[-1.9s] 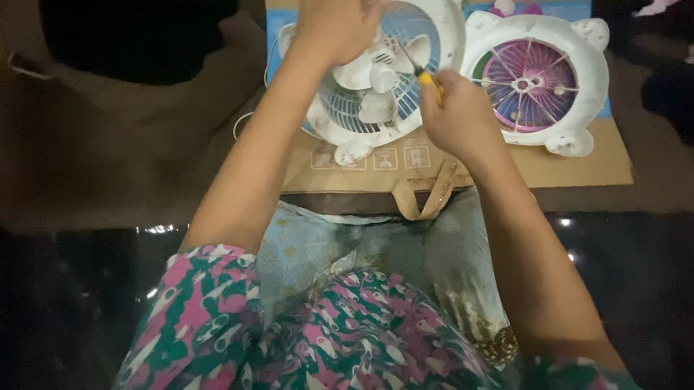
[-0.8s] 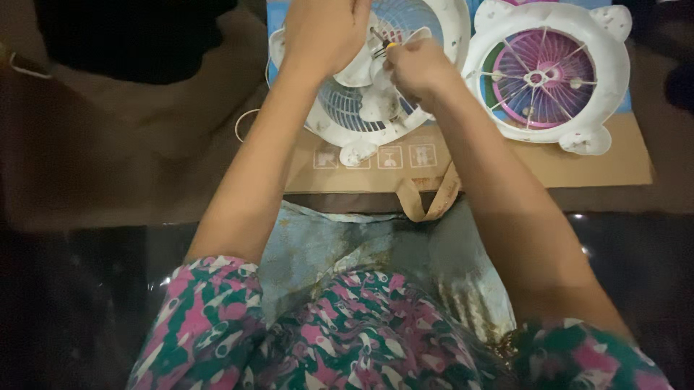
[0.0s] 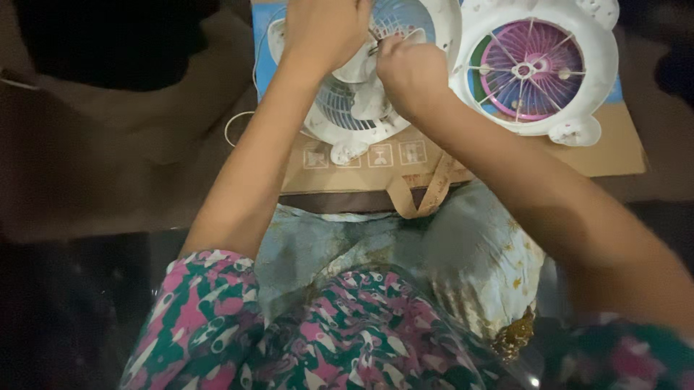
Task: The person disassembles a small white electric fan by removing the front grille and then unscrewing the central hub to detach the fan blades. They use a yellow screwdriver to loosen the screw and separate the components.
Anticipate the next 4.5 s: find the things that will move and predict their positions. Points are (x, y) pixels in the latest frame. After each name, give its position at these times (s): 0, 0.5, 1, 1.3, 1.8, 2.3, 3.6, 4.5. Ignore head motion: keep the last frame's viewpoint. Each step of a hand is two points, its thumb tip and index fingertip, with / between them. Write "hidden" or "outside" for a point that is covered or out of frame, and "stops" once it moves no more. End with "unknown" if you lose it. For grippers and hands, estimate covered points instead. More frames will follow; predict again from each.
yellow screwdriver: (383, 43) (384, 38) (387, 39) (388, 38) (384, 46) (381, 52) (388, 44) (399, 48)
right hand: (398, 67)/(400, 48) (392, 28)/(399, 50) (388, 46)/(397, 30) (406, 25)/(413, 6) (396, 31)/(407, 6) (393, 52)/(395, 75) (390, 37)/(399, 61) (408, 61)/(420, 62)

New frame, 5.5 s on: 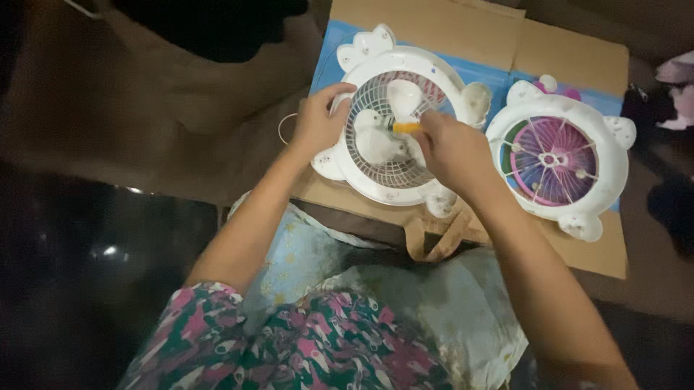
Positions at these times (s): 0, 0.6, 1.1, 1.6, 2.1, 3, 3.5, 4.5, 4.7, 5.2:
yellow screwdriver: (406, 128) (408, 120) (402, 123) (400, 122) (395, 114) (396, 112) (397, 112) hidden hidden (393, 111)
white fan body with blades: (399, 125) (395, 118) (395, 121) (399, 125) (399, 133) (399, 134) (397, 134) (398, 134) (402, 139) (398, 133)
left hand: (349, 103)/(353, 91) (356, 127)/(356, 108) (382, 110)/(392, 100) (388, 131)/(405, 98) (402, 128)/(403, 104) (397, 127)/(395, 115) (399, 124)/(395, 111) (396, 122)/(397, 110) (399, 117)/(401, 110) (391, 123)/(396, 117)
right hand: (418, 136)/(428, 130) (418, 129)/(432, 121) (414, 128)/(425, 121) (408, 122)/(418, 125) (398, 99)/(402, 97) (396, 51)/(403, 88) (411, 59)/(409, 91) (372, 82)/(381, 98) (386, 70)/(389, 86) (394, 72)/(397, 91)

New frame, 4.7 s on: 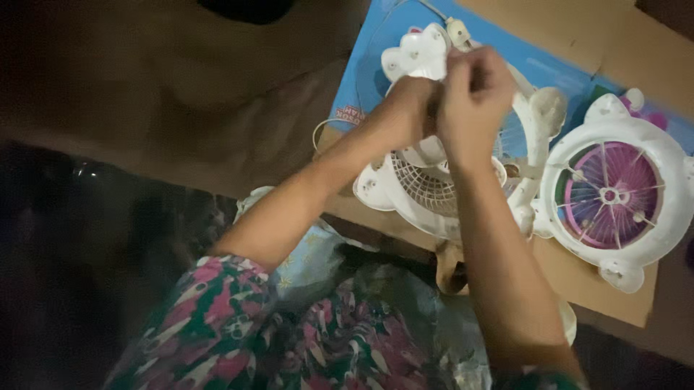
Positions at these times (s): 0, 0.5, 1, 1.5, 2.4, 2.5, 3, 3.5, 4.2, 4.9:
yellow screwdriver: hidden (442, 106) (439, 112) (435, 115) (446, 103) (447, 101) (453, 95) (433, 49) (455, 100) (458, 98)
left hand: (445, 113)/(449, 103) (435, 118)/(442, 111) (436, 125)/(443, 111) (443, 124)/(445, 102) (450, 111)/(452, 98) (450, 109)/(450, 94) (451, 114)/(452, 90) (452, 62)/(449, 34) (458, 119)/(462, 93) (450, 120)/(465, 94)
right hand: (450, 57)/(448, 77) (458, 61)/(455, 85) (455, 56)/(452, 89) (444, 57)/(445, 89) (466, 49)/(460, 76) (465, 57)/(458, 86) (460, 136)/(463, 115) (455, 126)/(463, 118) (472, 105)/(480, 100) (452, 102)/(469, 93)

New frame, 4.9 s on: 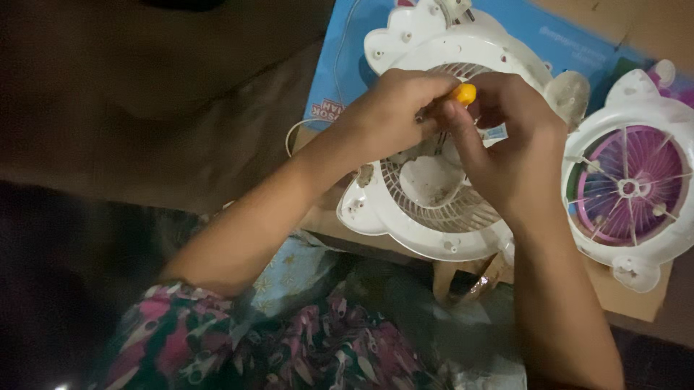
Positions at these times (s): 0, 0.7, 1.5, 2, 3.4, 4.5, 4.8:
yellow screwdriver: (458, 100) (471, 111) (454, 112) (456, 110) (455, 105) (536, 141) (527, 145)
left hand: (449, 123)/(466, 93) (467, 132)/(459, 106) (455, 131)/(470, 95) (453, 134)/(461, 91) (458, 130)/(460, 95) (422, 129)/(423, 126) (415, 123)/(420, 120)
right hand: (450, 107)/(470, 95) (469, 117)/(497, 98) (469, 111)/(480, 102) (457, 112)/(474, 99) (458, 105)/(488, 78) (565, 147)/(568, 136) (555, 153)/(557, 140)

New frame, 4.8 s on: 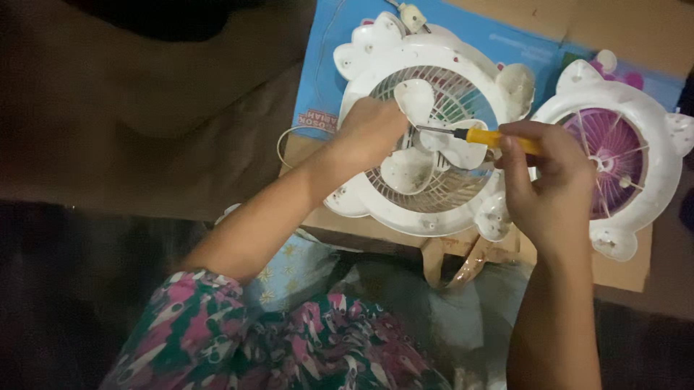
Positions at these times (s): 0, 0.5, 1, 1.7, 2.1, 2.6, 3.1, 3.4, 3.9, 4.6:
yellow screwdriver: (483, 136) (433, 167) (403, 150) (396, 152) (381, 159) (386, 142) hidden hidden hidden hidden
white fan body with blades: (427, 134) (428, 139) (424, 140) (422, 146) (417, 147) (419, 145) (416, 138) (416, 133) (422, 129) (418, 127)
left hand: (390, 130)/(395, 127) (378, 107)/(390, 100) (383, 127)/(391, 110) (382, 124)/(387, 110) (374, 143)/(389, 117) (395, 156)/(403, 122) (385, 152)/(389, 129) (385, 139)/(393, 125) (387, 135)/(391, 117) (392, 126)/(393, 108)
right hand: (507, 141)/(507, 130) (449, 168)/(448, 156) (416, 155)/(418, 145) (394, 153)/(429, 149) (407, 169)/(409, 166) (398, 93)/(407, 100) (377, 102)/(387, 134) (399, 81)/(395, 105) (382, 80)/(382, 108) (405, 68)/(396, 90)

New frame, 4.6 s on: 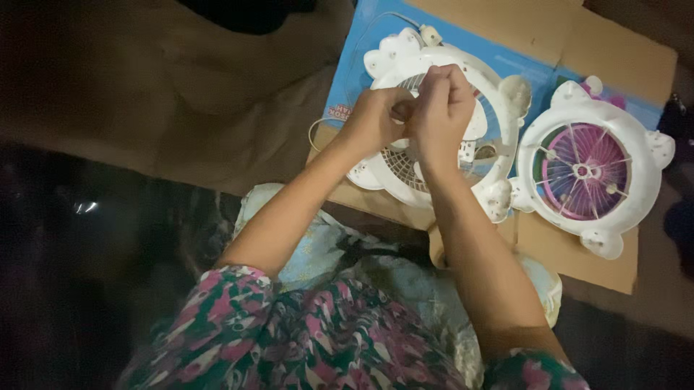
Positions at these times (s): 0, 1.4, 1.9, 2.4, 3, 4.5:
left hand: (412, 125)/(413, 109) (410, 137)/(417, 113) (414, 138)/(419, 114) (424, 135)/(426, 111) (413, 140)/(424, 114) (413, 135)/(420, 109)
right hand: (431, 70)/(421, 90) (420, 86)/(417, 112) (431, 90)/(427, 116) (426, 80)/(420, 107) (419, 104)/(415, 125) (441, 86)/(424, 105)

